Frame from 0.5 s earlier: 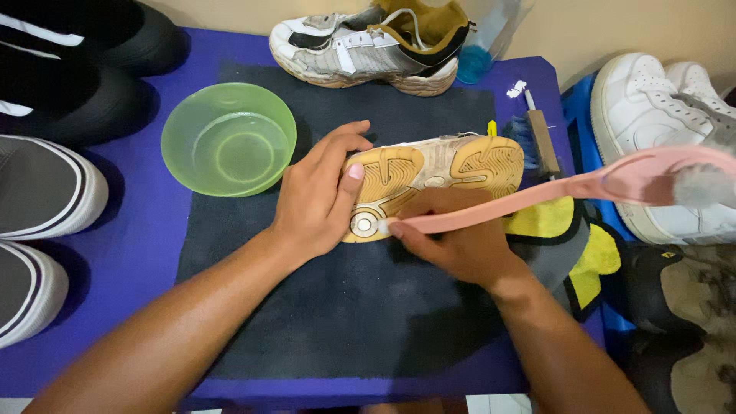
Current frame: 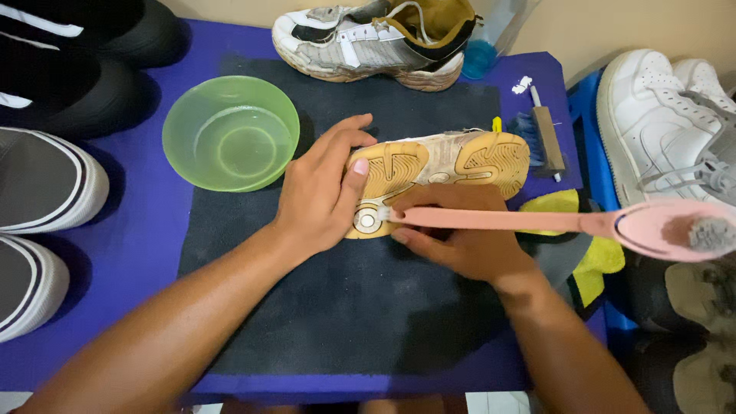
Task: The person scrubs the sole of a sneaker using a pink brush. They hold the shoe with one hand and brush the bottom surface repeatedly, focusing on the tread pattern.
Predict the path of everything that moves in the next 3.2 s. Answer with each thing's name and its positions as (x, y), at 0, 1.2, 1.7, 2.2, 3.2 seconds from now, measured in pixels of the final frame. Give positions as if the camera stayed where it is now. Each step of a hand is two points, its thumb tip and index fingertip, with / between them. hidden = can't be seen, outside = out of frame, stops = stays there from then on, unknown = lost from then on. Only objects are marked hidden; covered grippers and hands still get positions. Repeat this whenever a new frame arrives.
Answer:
pink long-handled brush: (575, 223) (568, 218) (565, 240) (564, 219) (565, 208)
right hand: (397, 232)/(400, 210) (398, 214)/(423, 226) (397, 203)/(394, 205) (399, 212)/(403, 207) (393, 215)/(397, 212)

